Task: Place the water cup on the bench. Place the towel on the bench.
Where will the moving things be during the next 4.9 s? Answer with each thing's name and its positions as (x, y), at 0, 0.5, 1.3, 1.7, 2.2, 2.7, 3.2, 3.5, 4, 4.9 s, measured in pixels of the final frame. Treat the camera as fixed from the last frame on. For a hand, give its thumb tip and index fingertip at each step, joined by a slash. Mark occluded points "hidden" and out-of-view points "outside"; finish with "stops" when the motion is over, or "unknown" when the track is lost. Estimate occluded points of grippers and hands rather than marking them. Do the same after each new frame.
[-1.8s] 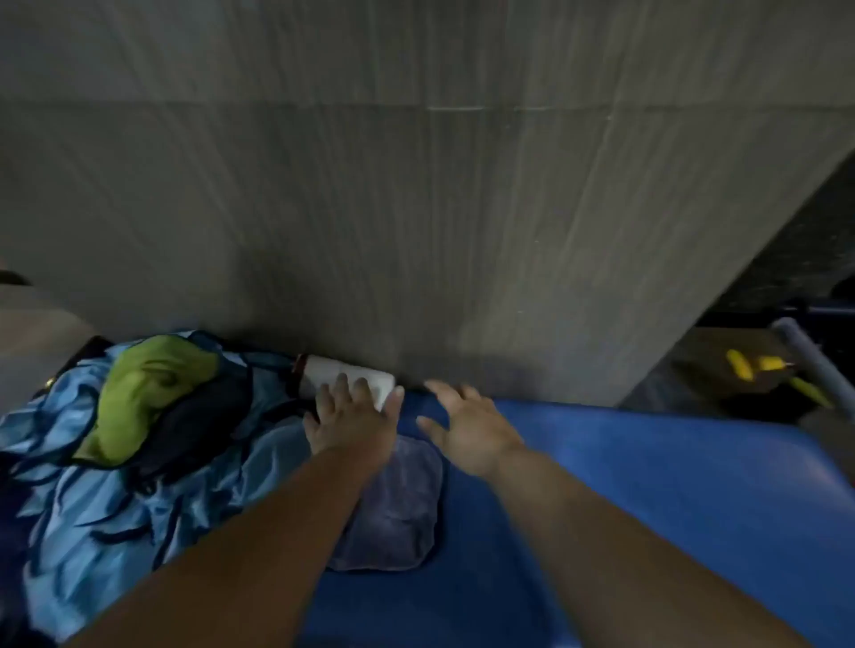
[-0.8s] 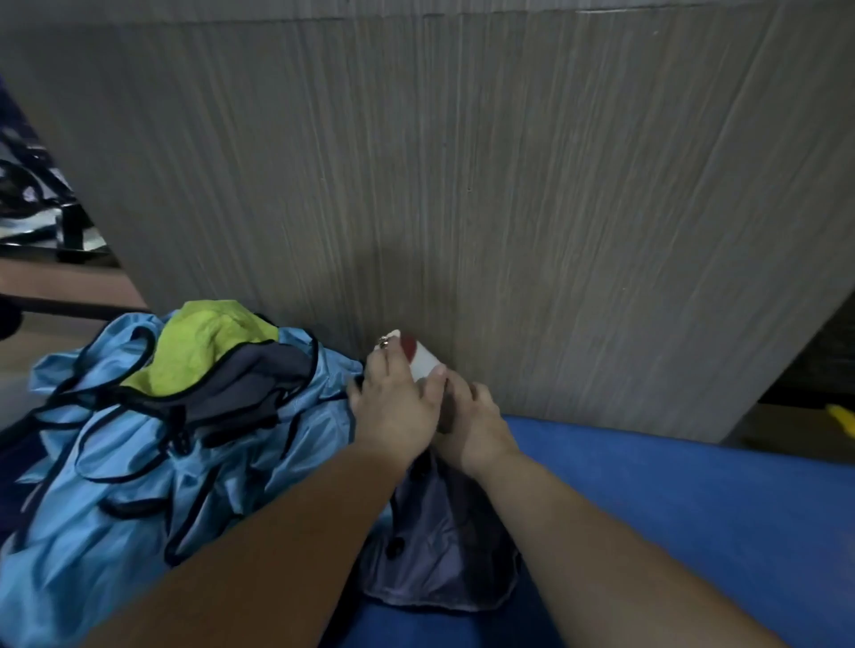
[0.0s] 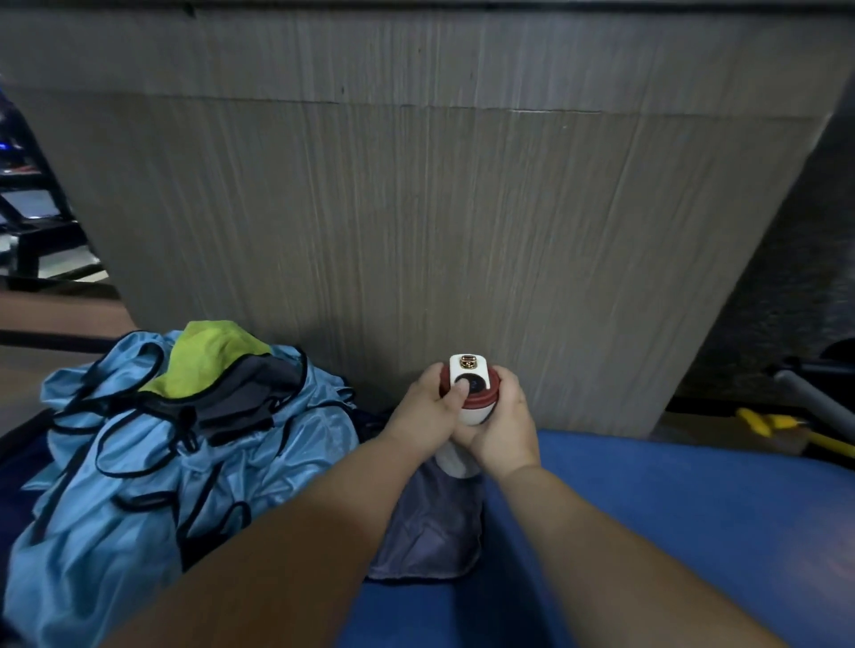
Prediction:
white cup with red lid: (468, 412) (594, 530) (739, 492) (778, 478) outside outside outside stops
green and gray towel bunched with blue cloth: (227, 374) (227, 374) (227, 374) (227, 374) (227, 374) (227, 374) (227, 374) (227, 374) (227, 374) (288, 398)
left hand: (465, 380)/(461, 371) (626, 521)/(589, 473) (800, 503)/(749, 435) (844, 508)/(796, 431) outside outside/(846, 426) outside/(802, 471) (748, 503)/(699, 476) (441, 464)/(422, 429) (294, 428)/(263, 363)
right hand: (438, 417)/(473, 377) (570, 535)/(606, 469) (743, 496)/(785, 447) (777, 498)/(821, 457) outside (853, 477)/outside (836, 512)/outside (754, 518)/(822, 513) (452, 451)/(460, 438) (326, 401)/(341, 389)

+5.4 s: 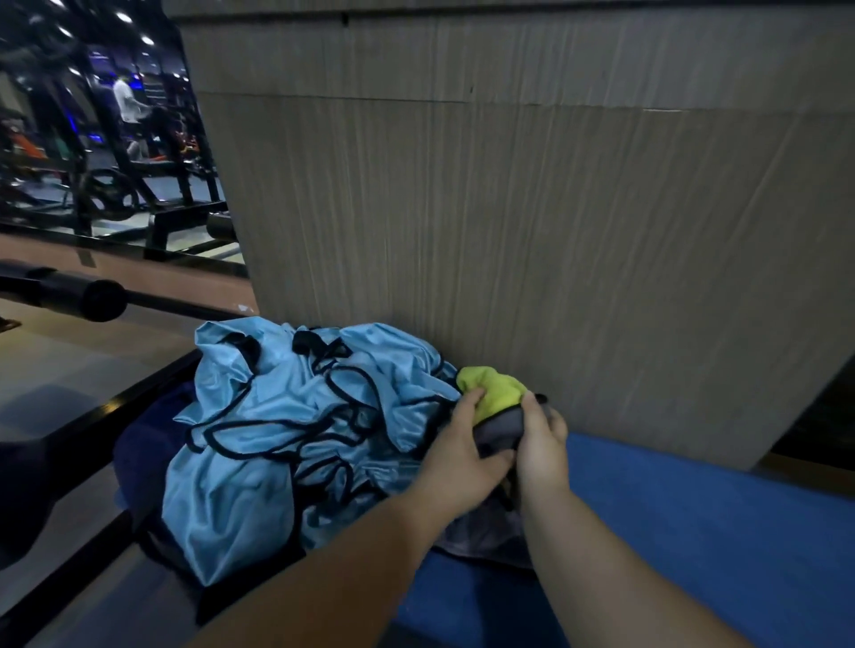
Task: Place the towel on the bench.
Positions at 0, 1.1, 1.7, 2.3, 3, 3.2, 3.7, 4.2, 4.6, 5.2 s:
green and gray towel bunched with blue cloth: (497, 412) (527, 490) (559, 498) outside outside outside outside outside outside outside
left hand: (513, 449)/(484, 381) (509, 421)/(473, 406) (543, 425)/(487, 414) (853, 473)/(807, 484) outside/(783, 503) outside outside outside outside (481, 408)/(453, 403)
right hand: (525, 395)/(534, 402) (556, 428)/(540, 434) (570, 437)/(552, 435) outside outside outside outside outside outside (544, 440)/(533, 434)

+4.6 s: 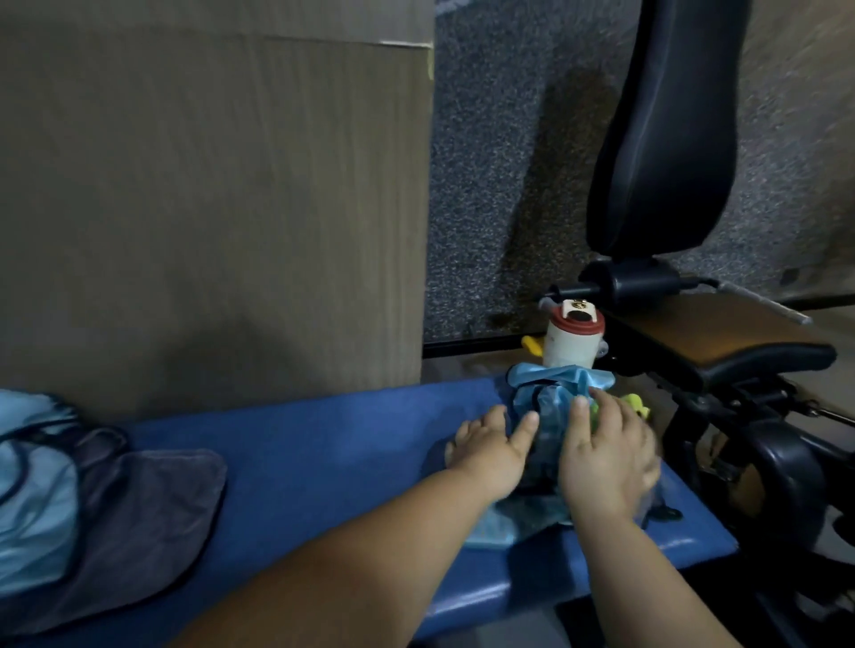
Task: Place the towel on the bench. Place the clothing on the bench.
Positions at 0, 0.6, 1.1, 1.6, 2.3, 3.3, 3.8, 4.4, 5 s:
light blue satin garment with black trim: (33, 501) (33, 501) (33, 501) outside outside (14, 465) (233, 432) (321, 460) (333, 473)
left hand: (536, 410)/(502, 409) outside outside outside outside (34, 429)/(103, 418) (161, 410)/(172, 403) (237, 455)/(197, 458) (240, 438)/(189, 435)
right hand: (583, 398)/(595, 390) (79, 458)/(108, 449) outside outside (36, 408)/outside (110, 429)/(153, 407) (304, 373)/(331, 356) (338, 396)/(366, 394) (364, 413)/(426, 404)

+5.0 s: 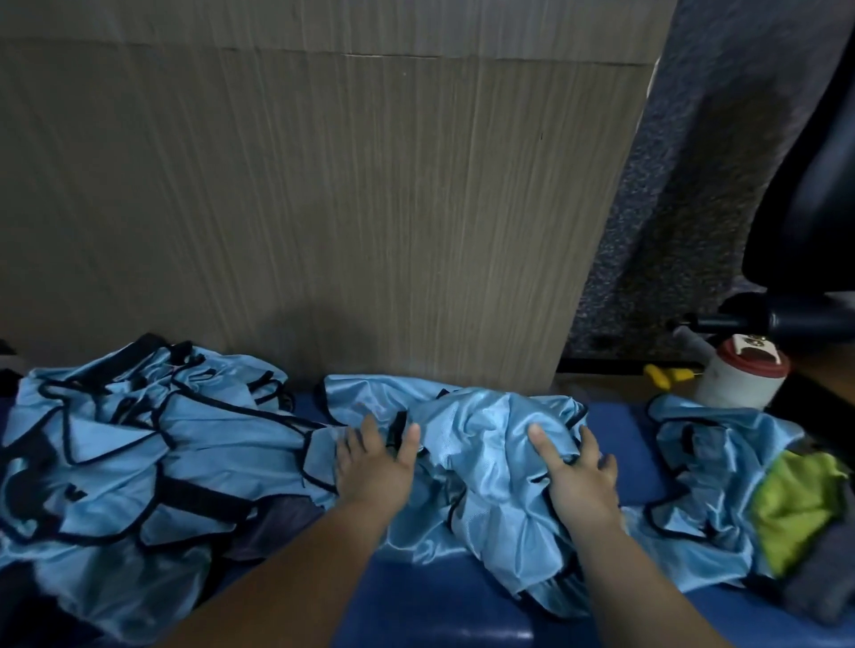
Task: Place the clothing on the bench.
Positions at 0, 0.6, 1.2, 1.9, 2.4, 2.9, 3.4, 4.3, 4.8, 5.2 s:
light blue satin garment with black trim: (488, 474) (505, 460) (747, 432) (805, 475) (780, 488) (607, 484) stops
light blue satin garment with black straps: (147, 461) (147, 461) (147, 461) (147, 461) (147, 461) (147, 461) (147, 461) (214, 441) (297, 422) (355, 441)
left hand: (412, 424)/(362, 412) (476, 388)/(438, 386) (717, 364)/(643, 349) (736, 394)/(687, 348) (774, 466)/(714, 415) (635, 408)/(604, 394) (355, 413)/(331, 393) (192, 442)/(185, 432) (308, 407)/(307, 405) (406, 459)/(391, 431)
right hand: (534, 423)/(582, 425) (524, 418)/(553, 414) (753, 372)/(779, 363) (777, 424)/(815, 414) (788, 425)/(783, 439) (791, 365)/(767, 360) (404, 411)/(412, 412) (242, 440)/(273, 421) (302, 375)/(352, 381) (389, 414)/(452, 396)

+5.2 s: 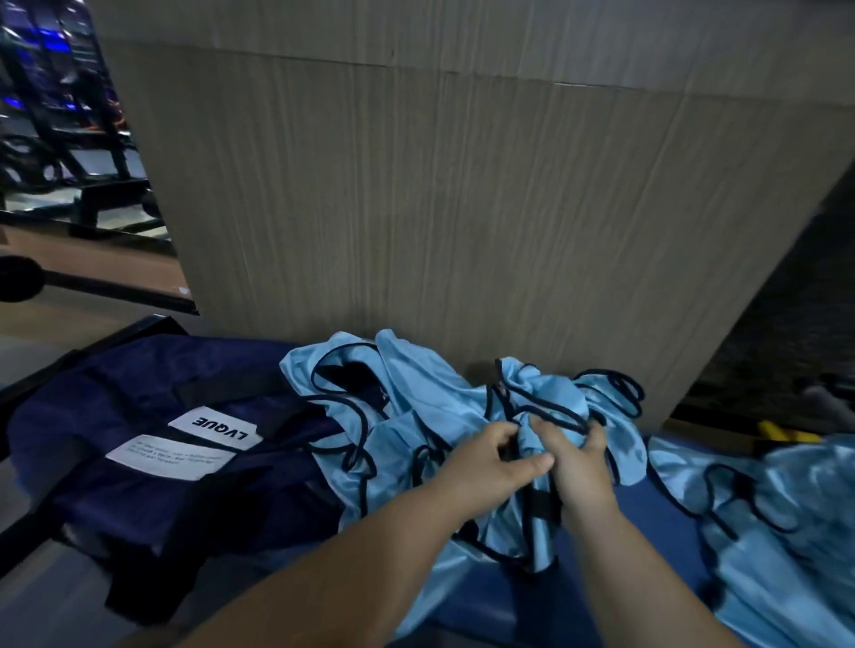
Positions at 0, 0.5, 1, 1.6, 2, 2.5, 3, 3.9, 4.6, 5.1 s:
light blue satin garment with black straps: (468, 434) (471, 456) (481, 450) (511, 476) (519, 484) (570, 476) (848, 491) outside outside outside
left hand: (555, 458)/(528, 430) (380, 395)/(327, 387) (506, 424)/(476, 430) (510, 386)/(474, 404) (495, 413)/(437, 398) (561, 411)/(553, 434) (849, 407)/(778, 408) (849, 408)/(728, 398) outside/(785, 416) (710, 420)/(670, 412)
right hand: (532, 413)/(583, 409) (601, 412)/(596, 443) (576, 413)/(605, 416) (632, 423)/(624, 424) (604, 425)/(617, 436) (613, 436)/(634, 445) outside outside outside (843, 412)/(854, 404)

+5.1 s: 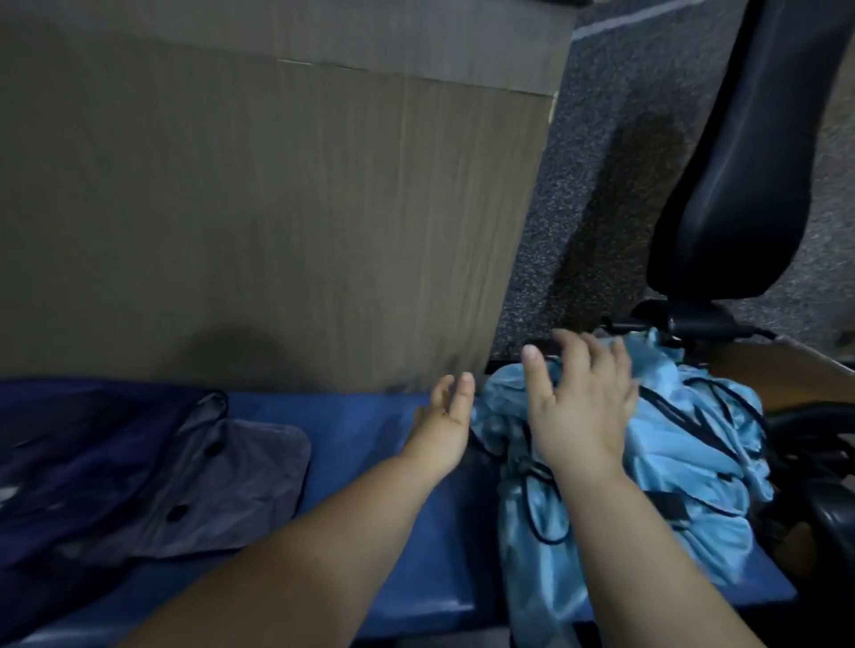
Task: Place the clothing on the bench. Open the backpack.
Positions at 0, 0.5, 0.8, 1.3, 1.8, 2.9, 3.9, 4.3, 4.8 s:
navy bag with white labels: (94, 481) (94, 481) outside outside outside outside outside outside outside
left hand: (465, 375)/(450, 374) (114, 408)/(126, 407) outside outside outside outside outside outside outside
right hand: (529, 349)/(554, 339) (272, 437)/(313, 456) (218, 437)/(283, 442) outside/(86, 436) outside/(57, 470) outside/(80, 467) outside outside (6, 532)/outside

